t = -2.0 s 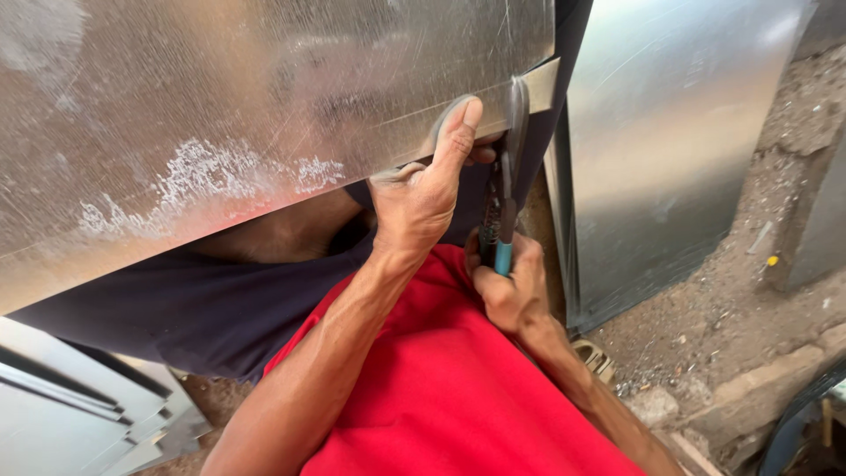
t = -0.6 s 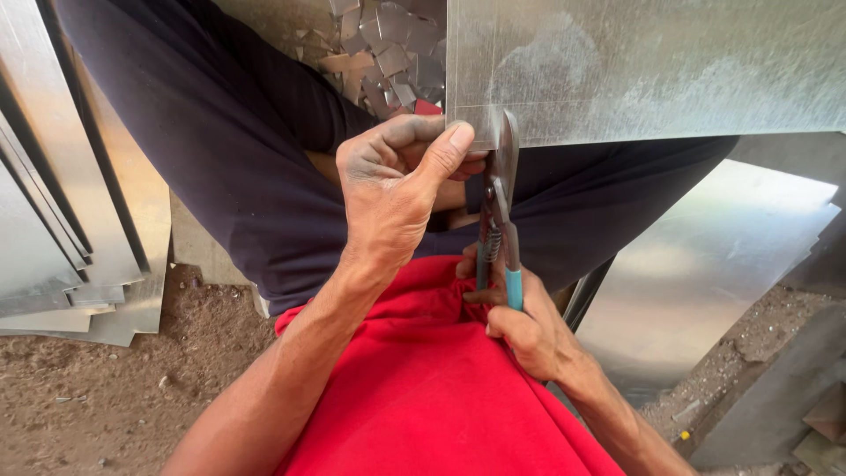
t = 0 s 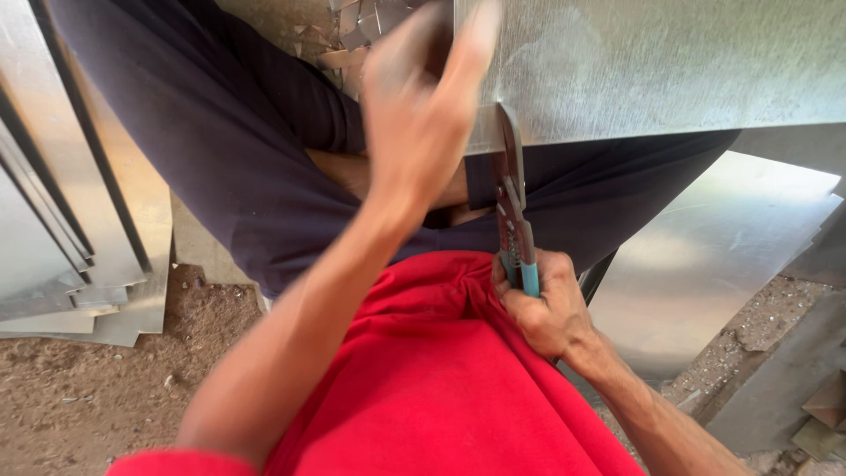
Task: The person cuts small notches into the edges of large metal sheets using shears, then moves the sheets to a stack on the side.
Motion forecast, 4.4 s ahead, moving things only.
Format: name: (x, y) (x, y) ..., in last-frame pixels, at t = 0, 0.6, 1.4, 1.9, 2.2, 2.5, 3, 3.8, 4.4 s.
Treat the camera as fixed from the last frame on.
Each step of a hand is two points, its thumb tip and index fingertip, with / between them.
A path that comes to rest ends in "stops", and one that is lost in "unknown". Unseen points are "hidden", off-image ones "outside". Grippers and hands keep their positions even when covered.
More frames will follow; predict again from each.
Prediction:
metal shears with teal handles: (512, 205) (617, 256) (609, 238) (613, 239) (603, 236) (529, 245) (497, 200) (556, 253) (622, 232)
large scuffed metal sheet with notched corners: (648, 66) (520, 22) outside outside outside outside outside (582, 18) (523, 30)
left hand: (477, 34)/(458, 89) (668, 140)/(664, 132) (657, 148)/(625, 125) (546, 152)/(525, 130) (129, 41)/(86, 15) (479, 111)/(479, 101) (427, 133)/(434, 122) (496, 83)/(482, 145) (666, 159)/(661, 148)
right hand: (512, 293)/(504, 292) (585, 322)/(566, 265) (621, 306)/(619, 302) (600, 292)/(594, 282) (572, 308)/(559, 299) (526, 329)/(502, 303) (509, 314)/(472, 257) (573, 331)/(543, 295) (572, 304)/(571, 243)

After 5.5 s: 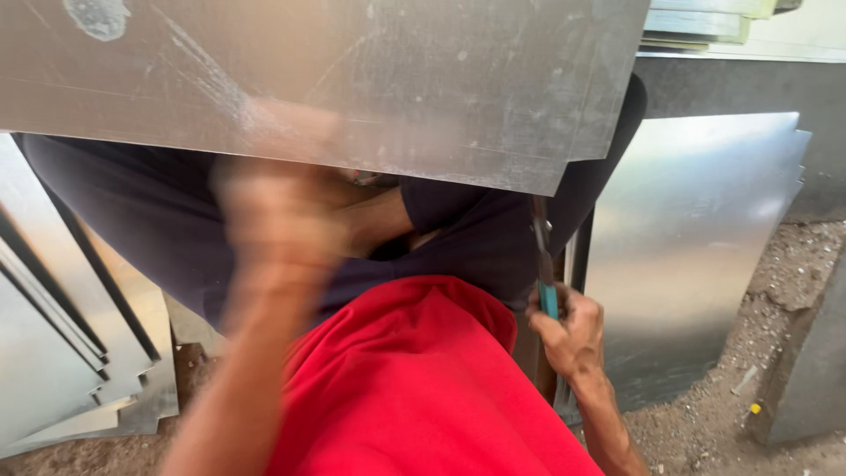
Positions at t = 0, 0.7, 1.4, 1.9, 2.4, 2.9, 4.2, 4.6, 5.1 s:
metal shears with teal handles: (543, 251) (447, 223) (454, 228) (450, 228) (480, 250) (527, 239) (485, 283) (454, 272) (459, 283)
large scuffed metal sheet with notched corners: (330, 77) (398, 68) (427, 85) (452, 87) (423, 70) (483, 22) outside outside outside
left hand: (309, 156)/(319, 133) (366, 149)/(375, 139) (358, 68)/(349, 113) (337, 56)/(346, 130) (333, 105)/(363, 148) (542, 152)/(544, 142) (566, 145)/(551, 159) (518, 180)/(498, 140) (30, 79)/(51, 76)
right hand: (540, 314)/(536, 307) (442, 330)/(411, 272) (453, 316)/(446, 306) (486, 307)/(477, 301) (520, 322)/(491, 299) (511, 319)/(500, 263) (500, 322)/(517, 292) (476, 252)/(478, 232) (513, 196)/(507, 211)

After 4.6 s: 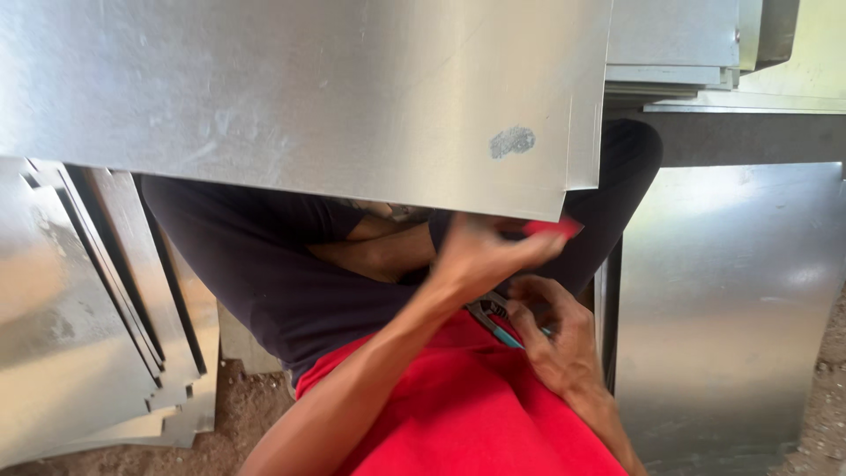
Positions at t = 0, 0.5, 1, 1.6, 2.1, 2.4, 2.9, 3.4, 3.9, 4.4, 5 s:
metal shears with teal handles: (492, 317) (497, 329) (497, 329) (497, 329) (497, 329) (497, 329) (495, 294) (509, 296) (514, 292) (541, 253) (517, 339)
large scuffed metal sheet with notched corners: (311, 93) (433, 72) (781, 331) (683, 289) stops
large plain rectangular metal sheet: hidden hidden outside outside outside outside outside outside outside (523, 17) (523, 17)
left hand: (554, 240)/(535, 203) (158, 157)/(170, 151) (663, 310)/(634, 326) (681, 238)/(683, 224) (367, 261)/(372, 255) (392, 206)/(396, 204) (249, 31)/outside (145, 84)/(140, 92) outside/(101, 13) (368, 213)/(415, 224) (481, 288)/(513, 339)
right hand: (514, 302)/(516, 281) (550, 252)/(544, 265) (614, 457)/(608, 454) (657, 351)/(619, 362) outside (495, 141)/(509, 77) (516, 308)/(535, 285) (540, 315)/(552, 287) (549, 311)/(555, 297) (526, 332)/(513, 314) (531, 309)/(519, 293)

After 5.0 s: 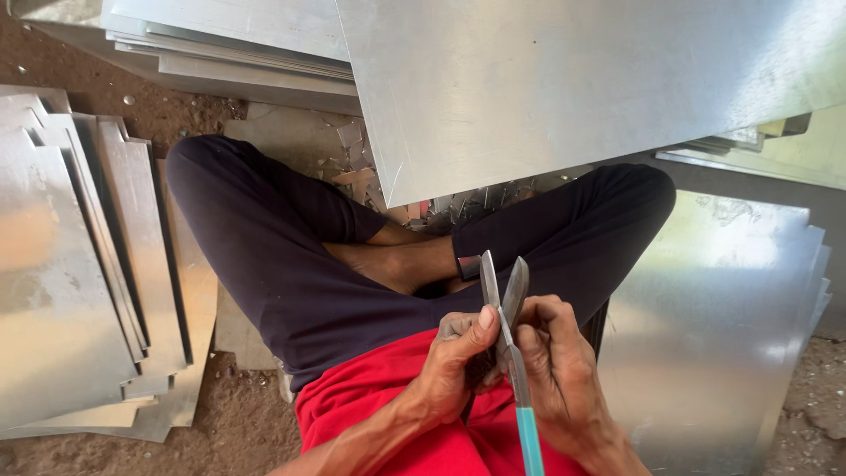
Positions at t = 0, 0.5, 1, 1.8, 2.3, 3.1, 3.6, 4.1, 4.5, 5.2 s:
metal shears with teal handles: (513, 357) (544, 306) (534, 312) (505, 299) (549, 287) (536, 296) (516, 299) (481, 297) stops
bunch of shiny notched metal sheets: (53, 278) (53, 278) (53, 278) (53, 278) (53, 278) (53, 278) (53, 278) (53, 278) outside outside
left hand: (482, 307)/(505, 359) (514, 272)/(553, 308) (461, 276)/(476, 248) (442, 295)/(466, 292) (441, 281)/(481, 260) (443, 297)/(454, 287) (292, 277)/(276, 266) (78, 452)/(70, 463) (63, 452)/(75, 458) (75, 430)/(89, 427)
right hand: (528, 331)/(516, 316) (519, 382)/(504, 356) (535, 365)/(543, 370) (525, 335)/(544, 362) (531, 334)/(553, 365) (562, 338)/(544, 338) (528, 325)/(532, 314) (495, 304)/(500, 274) (472, 333)/(473, 299) (461, 330)/(462, 298)

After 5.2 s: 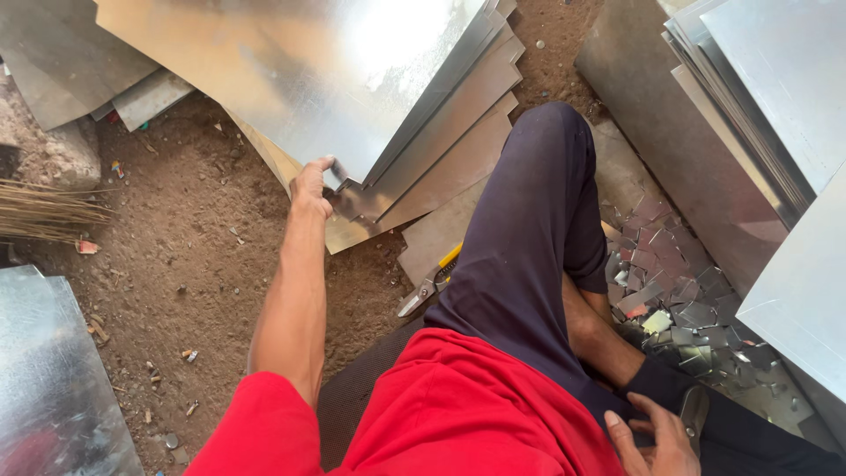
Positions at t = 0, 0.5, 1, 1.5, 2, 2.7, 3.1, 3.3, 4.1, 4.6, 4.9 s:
bunch of shiny notched metal sheets: (317, 59) (298, 66) (308, 49) (300, 24) (313, 23) (290, 55) (293, 64) (297, 62) (318, 110) (330, 144) (332, 144)
left hand: (329, 158)/(327, 162) (321, 159)/(317, 164) (400, 110)/(386, 79) (445, 60)/(456, 49) (464, 80)/(471, 79) (351, 175)/(338, 168) (322, 164)/(326, 174) (323, 155)/(328, 166) (351, 252)/(352, 254) (375, 300)/(379, 297) (356, 296)/(367, 296)
right hand: (611, 415)/(634, 396) (610, 392)/(631, 371) (575, 356)/(587, 333) (619, 377)/(630, 360) (611, 367)/(620, 351) (707, 351)/(659, 318) (659, 334)/(645, 315) (654, 333)/(641, 318) (490, 266)/(499, 237) (444, 214)/(461, 213) (437, 232)/(445, 232)

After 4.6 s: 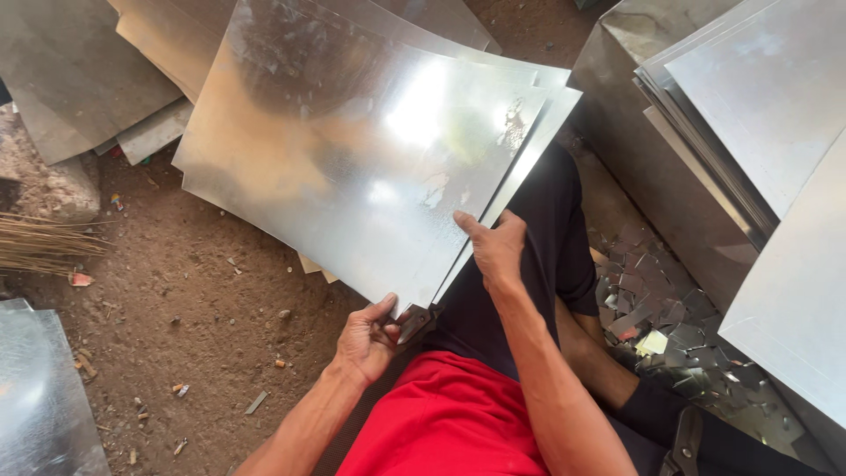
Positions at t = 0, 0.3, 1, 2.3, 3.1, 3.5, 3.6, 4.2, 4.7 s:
bunch of shiny notched metal sheets: (364, 152) (364, 154) (370, 160) (369, 156) (338, 101) (379, 139) (395, 148) outside outside
left hand: (391, 295)/(394, 294) (371, 296)/(380, 298) (342, 268)/(353, 265) (347, 262)/(351, 261) (312, 218)/(315, 217) (356, 257)/(357, 262) (374, 270)/(376, 276) (620, 315)/(617, 324) outside
right hand: (457, 217)/(471, 219) (450, 233)/(456, 235) (457, 229)/(473, 254) (461, 227)/(472, 248) (472, 193)/(490, 195) (477, 204)/(472, 208) (482, 215)/(479, 219) outside outside

